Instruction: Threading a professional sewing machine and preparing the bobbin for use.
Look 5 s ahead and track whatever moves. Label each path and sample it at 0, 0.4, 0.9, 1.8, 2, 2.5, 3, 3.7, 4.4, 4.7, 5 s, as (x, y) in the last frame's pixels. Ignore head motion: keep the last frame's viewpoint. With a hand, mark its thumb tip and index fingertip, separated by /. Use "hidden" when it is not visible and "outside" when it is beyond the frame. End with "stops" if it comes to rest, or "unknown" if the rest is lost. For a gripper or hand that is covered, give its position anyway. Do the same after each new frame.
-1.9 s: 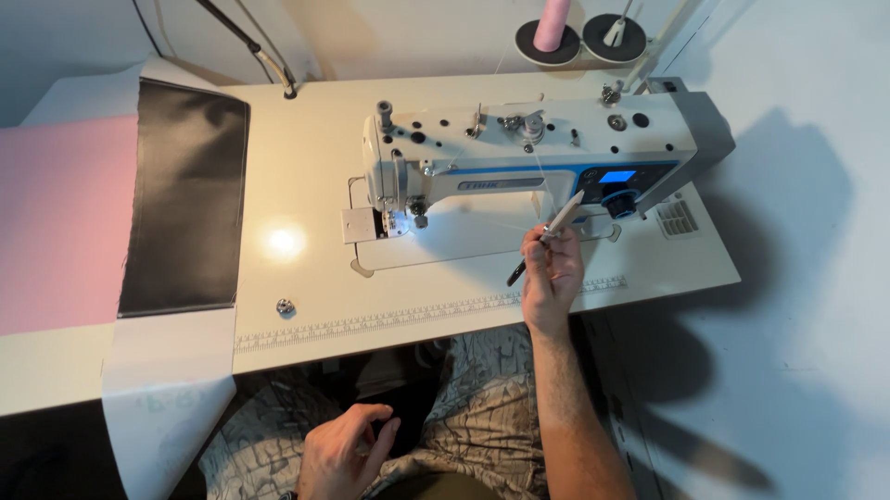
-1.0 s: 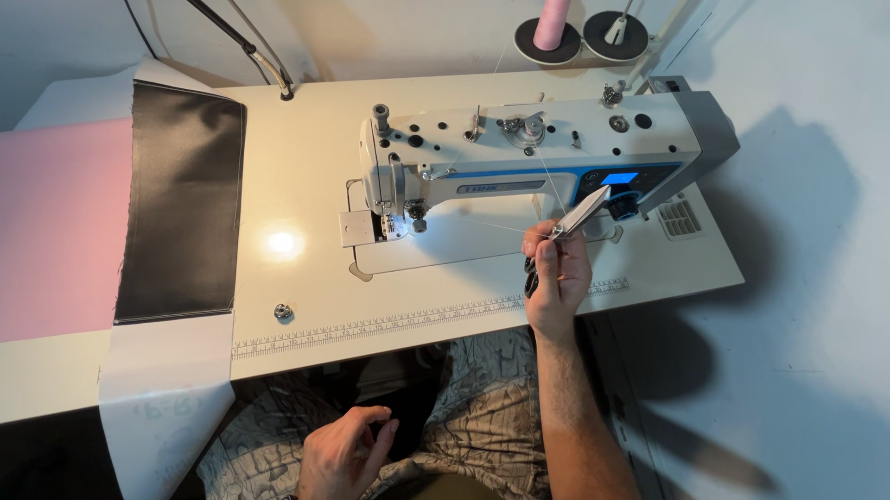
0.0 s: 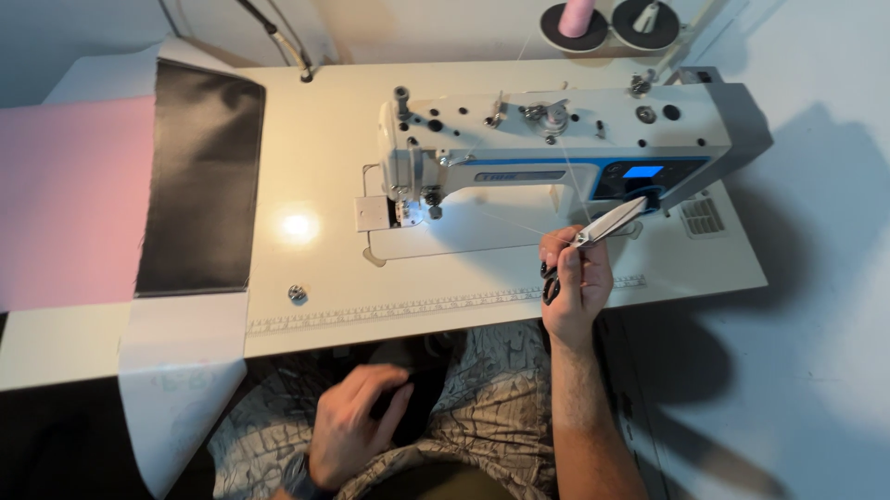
black-handled scissors: (581, 240) (592, 240) (590, 241) (562, 243) (564, 242) (546, 218) (554, 250) (570, 270) (544, 261) (533, 278) (501, 281)
strand of pink thread: (574, 183) (577, 184) (573, 180) (557, 184) (561, 183) (549, 172) (557, 184) (566, 196) (549, 191) (546, 208) (531, 206)
left hand: (405, 395)/(401, 376) (461, 221)/(471, 199) (471, 212)/(476, 206) (486, 231)/(498, 218) (477, 214)/(481, 210) (532, 239)/(539, 230) (496, 311)/(495, 300) (412, 391)/(407, 385) (401, 400)/(396, 392) (405, 384)/(400, 376) (412, 317)/(408, 303)
right hand: (567, 249)/(557, 244) (580, 252)/(560, 236) (583, 255)/(564, 239) (553, 255)/(533, 242) (554, 254)/(534, 243) (531, 255)/(526, 241) (542, 262)/(527, 258) (555, 283)/(548, 270) (526, 274)/(525, 257) (509, 286)/(526, 270) (486, 282)/(503, 272)

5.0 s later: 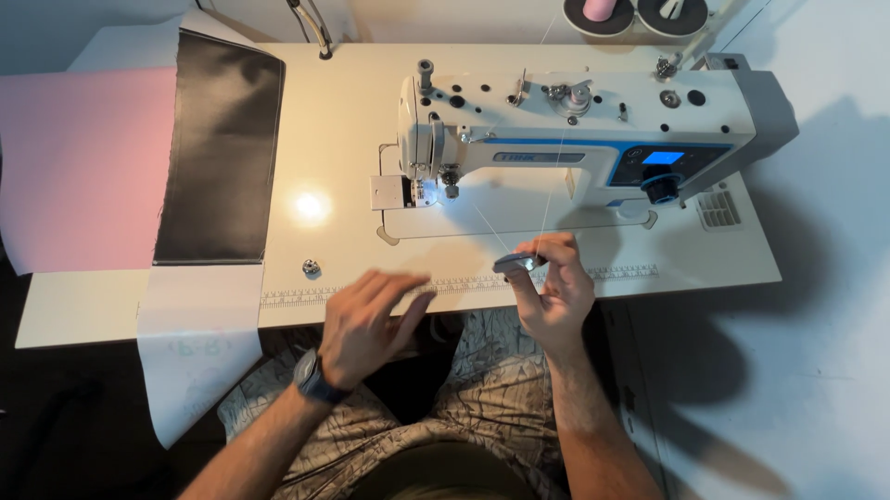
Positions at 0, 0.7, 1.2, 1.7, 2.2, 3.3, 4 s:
black-handled scissors: (519, 262) (527, 251) (523, 255) (534, 260) (537, 250) (551, 288) (590, 289)
strand of pink thread: (553, 187) (556, 186) (554, 186) (560, 187) (563, 183) (574, 203) (589, 206)
left hand: (426, 294)/(423, 280) (423, 320)/(423, 299) (393, 361)/(389, 339) (398, 358)/(396, 337) (451, 251)/(460, 225) (447, 214)/(447, 201) (494, 223)/(494, 212)
right hand: (503, 263)/(521, 254) (507, 249)/(533, 244) (506, 262)/(529, 244) (514, 265)/(541, 248) (510, 254)/(538, 245) (521, 280)/(546, 266) (554, 278)/(580, 270)

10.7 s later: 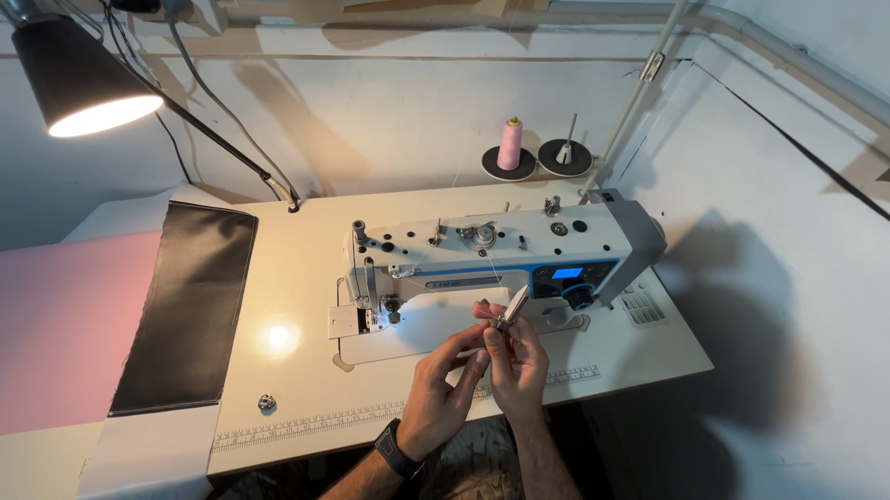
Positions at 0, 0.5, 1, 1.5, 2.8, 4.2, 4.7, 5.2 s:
black-handled scissors: (502, 322) (503, 324) (506, 327) (524, 328) (532, 332) stops
left hand: (488, 360)/(491, 328) (486, 365)/(489, 327) (490, 365)/(497, 339) (502, 374)/(514, 344) (512, 383)/(522, 347) stops
right hand: (486, 336)/(490, 309) (486, 337)/(490, 312) (488, 338)/(491, 314) (510, 338)/(509, 316) (520, 342)/(514, 324) stops

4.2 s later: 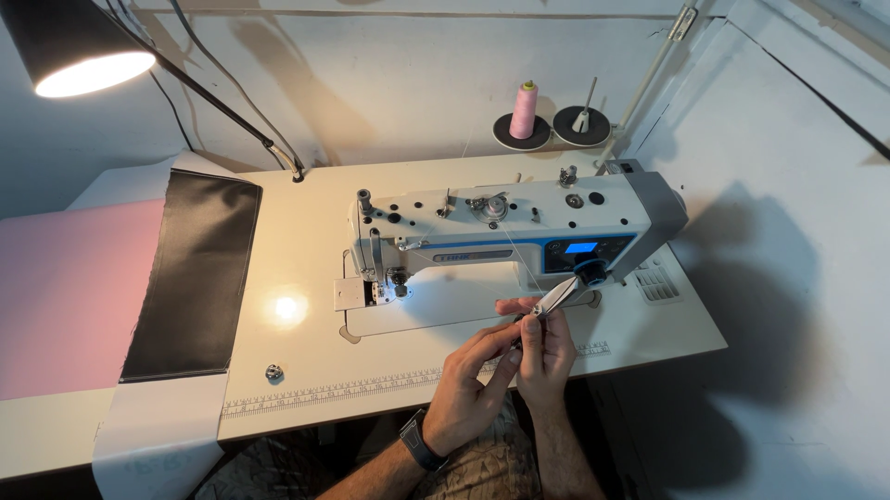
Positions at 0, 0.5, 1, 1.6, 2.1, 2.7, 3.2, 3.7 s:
left hand: (516, 363)/(528, 326) (515, 361)/(527, 325) (517, 362)/(528, 326) (510, 367)/(520, 335) (487, 333)/(485, 327) (490, 328)/(484, 307) (501, 310)/(505, 278) (502, 302)/(478, 244)

